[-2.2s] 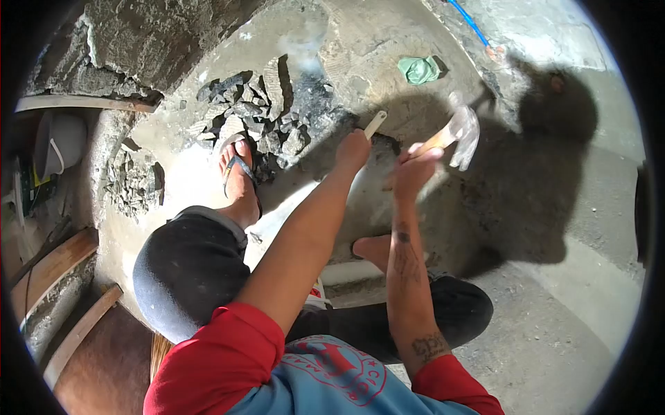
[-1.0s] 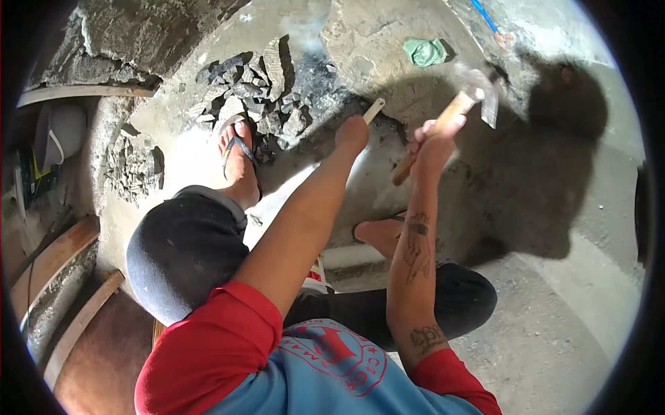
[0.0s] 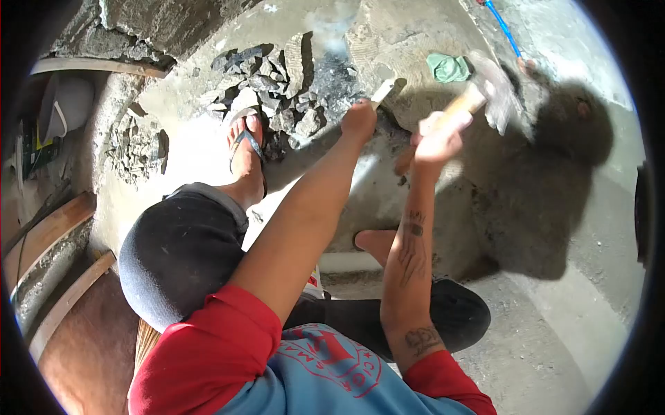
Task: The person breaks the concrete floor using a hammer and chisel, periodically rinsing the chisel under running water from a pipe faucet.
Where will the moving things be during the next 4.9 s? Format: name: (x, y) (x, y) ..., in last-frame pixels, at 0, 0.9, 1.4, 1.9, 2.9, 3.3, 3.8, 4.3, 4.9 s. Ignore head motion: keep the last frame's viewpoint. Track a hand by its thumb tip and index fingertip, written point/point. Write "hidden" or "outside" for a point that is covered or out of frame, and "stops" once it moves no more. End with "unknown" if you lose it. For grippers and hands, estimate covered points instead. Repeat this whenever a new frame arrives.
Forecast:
claw hammer with wooden handle: (457, 111) (482, 121) (415, 130) (390, 124) (425, 114) (411, 109) (548, 163) (581, 309) (577, 319)
white-handled chisel: (377, 98) (377, 97) (375, 98) (370, 97) (375, 98) (377, 96) (373, 102) (362, 152) (370, 155)
left hand: (374, 112)/(364, 109) (373, 110)/(363, 108) (371, 111)/(362, 108) (371, 113)/(362, 110) (363, 109)/(360, 109) (365, 110)/(361, 108) (364, 107)/(353, 106) (362, 164)/(349, 153) (368, 168)/(352, 160)
right hand: (468, 120)/(432, 124) (474, 119)/(442, 109) (408, 115)/(397, 129) (397, 114)/(383, 138) (432, 104)/(407, 128) (417, 97)/(397, 120) (549, 154)/(520, 173) (598, 296)/(580, 308) (596, 308)/(578, 319)

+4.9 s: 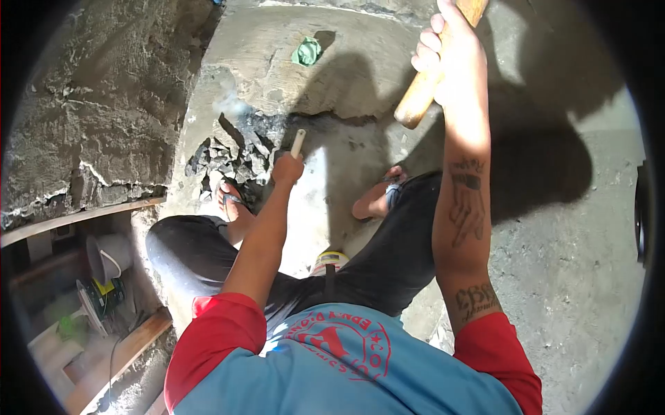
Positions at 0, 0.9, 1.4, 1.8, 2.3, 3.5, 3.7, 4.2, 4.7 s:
claw hammer with wooden handle: (457, 31) (446, 27) (424, 25) (419, 24) (421, 26) (435, 25) (460, 39) (464, 41) (415, 23)
white-handled chisel: (296, 148) (287, 149) (268, 147) (293, 142) (282, 147) (262, 152) (232, 123) (234, 118) (282, 157)
left hand: (300, 156)/(290, 161) (291, 158)/(283, 161) (278, 156)/(272, 160) (296, 151)/(286, 153) (288, 155)/(281, 160) (269, 156)/(258, 163) (239, 130)/(225, 136) (240, 125)/(222, 131) (283, 165)/(273, 165)
right hand: outside/(452, 29) outside/(435, 27) outside/(415, 22) outside/(409, 20) outside/(411, 20) outside/(427, 31) (444, 12)/(448, 42) (452, 8)/(452, 39) outside/(407, 21)

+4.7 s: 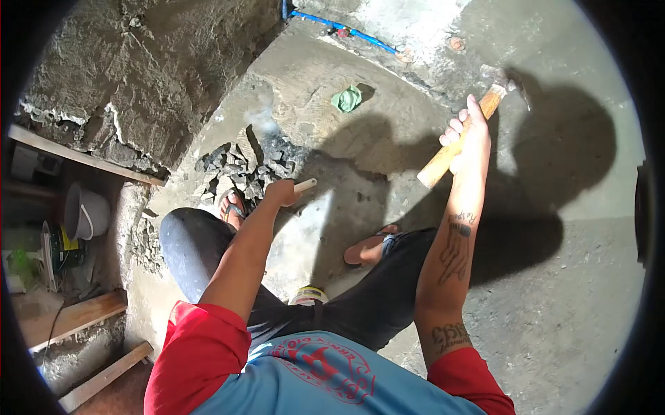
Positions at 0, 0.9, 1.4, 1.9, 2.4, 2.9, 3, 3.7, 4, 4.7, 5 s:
claw hammer with wooden handle: (473, 122) (463, 118) (459, 118) (401, 108) (326, 144) (310, 142) (314, 135) (312, 142) (315, 112) (323, 109) (307, 111)
white-handled chisel: (301, 187) (300, 183) (301, 181) (301, 137) (300, 133) (299, 135) (299, 134) (298, 135) (298, 136) (268, 139) (291, 122)
left hand: (300, 195)/(290, 192) (301, 193)/(289, 191) (300, 190)/(290, 188) (303, 149)/(290, 148) (303, 143)/(292, 145) (301, 145)/(292, 148) (300, 146)/(292, 149) (296, 145)/(294, 151) (295, 145)/(294, 151) (272, 145)/(269, 152) (291, 131)/(286, 137)
right hand: (472, 97)/(468, 119) (461, 91)/(458, 114) (454, 92)/(453, 115) (392, 100)/(396, 111) (326, 136)/(323, 155) (313, 130)/(311, 147) (313, 125)/(312, 145) (313, 128)/(314, 144) (320, 104)/(310, 125) (330, 97)/(319, 119) (313, 102)/(304, 123)

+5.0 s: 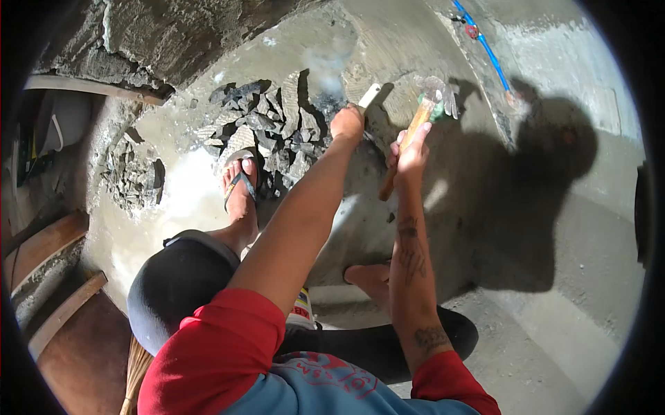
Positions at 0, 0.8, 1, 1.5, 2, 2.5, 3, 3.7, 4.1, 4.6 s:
claw hammer with wooden handle: (417, 129) (410, 106) (375, 123) (376, 118) (388, 107) (421, 133) (434, 112) (392, 106) (397, 93) (429, 92)
white-handled chisel: (366, 100) (356, 97) (355, 99) (354, 96) (354, 96) (344, 96) (359, 85) stops
left hand: (360, 112)/(349, 113) (344, 109)/(342, 113) (345, 110)/(342, 113) (346, 111)/(341, 113) (344, 111)/(342, 115) (337, 107)/(333, 117) (349, 94)/(347, 100) stops
right hand: (433, 125)/(402, 138) (424, 101)/(398, 119) (379, 105)/(369, 128) (381, 103)/(370, 127) (400, 95)/(379, 121) (438, 124)/(409, 143) (450, 106)/(419, 120) (398, 87)/(386, 114) (402, 76)/(388, 103) (440, 86)/(412, 103)

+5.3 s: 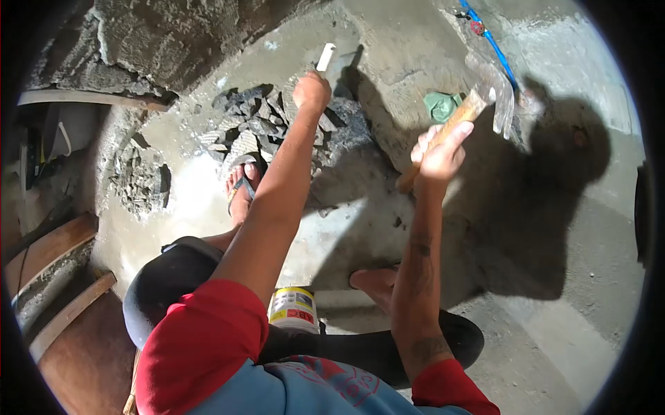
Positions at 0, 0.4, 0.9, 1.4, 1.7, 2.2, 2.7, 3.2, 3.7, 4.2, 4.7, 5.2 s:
claw hammer with wooden handle: (457, 122) (597, 190) (558, 360) (565, 351) (569, 350) (569, 327) (566, 333) (562, 316) (563, 340) (561, 343) (559, 344) (548, 413)
white-handled chisel: (323, 62) (311, 82) (381, 227) (334, 158) (344, 191) (372, 247) (361, 248) (359, 244) (357, 247) (356, 248) (357, 245) (361, 236)
left hand: (317, 78)/(314, 84) (313, 99)/(302, 101) (362, 239)/(360, 231) (343, 181)/(329, 183) (351, 209)/(336, 204) (358, 258)/(351, 249) (350, 260)/(342, 250) (352, 259)/(342, 248) (349, 259)/(339, 250) (348, 260)/(337, 251) (350, 258)/(338, 249) (356, 250)/(344, 238)
right hand: (473, 126)/(434, 134) (602, 175)/(570, 189) (571, 348)/(550, 356) (581, 338)/(559, 349) (588, 335)/(566, 346) (593, 310)/(571, 321) (590, 316)/(567, 329) (587, 304)/(571, 292) (588, 325)/(568, 340) (586, 329)/(567, 343) (584, 332)/(565, 342) (565, 407)/(551, 410)

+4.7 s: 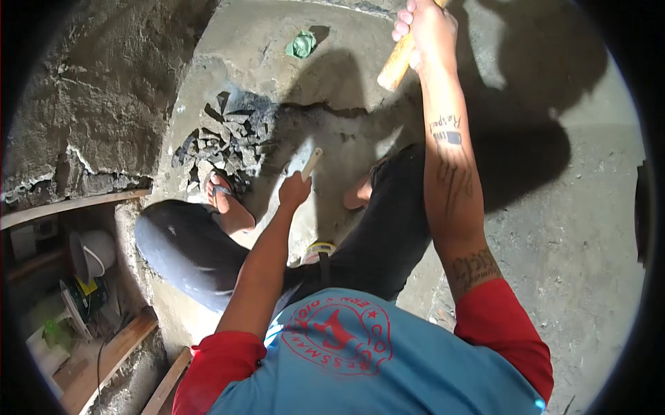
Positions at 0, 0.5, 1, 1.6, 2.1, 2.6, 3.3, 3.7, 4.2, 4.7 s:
claw hammer with wooden handle: (426, 18) (524, 42) (458, 137) (378, 136) (363, 112) (349, 114) (373, 112) (376, 113) (360, 120) (367, 104)
white-handled chisel: (309, 167) (300, 156) (301, 165) (337, 111) (331, 104) (326, 108) (342, 109) stops
left hand: (310, 179)/(300, 181) (304, 167)/(294, 168) (307, 178)/(296, 180) (339, 120)/(328, 123) (334, 112)/(325, 118) (332, 114)/(325, 121) (345, 119)/(336, 123) stops
right hand: outside/(421, 8) (514, 7)/(507, 29) (458, 135)/(444, 155) (382, 135)/(374, 154) (363, 109)/(359, 127) (348, 101)/(352, 121) (375, 111)/(365, 127) (373, 109)/(362, 122) (359, 113)/(359, 132) (370, 97)/(360, 120)

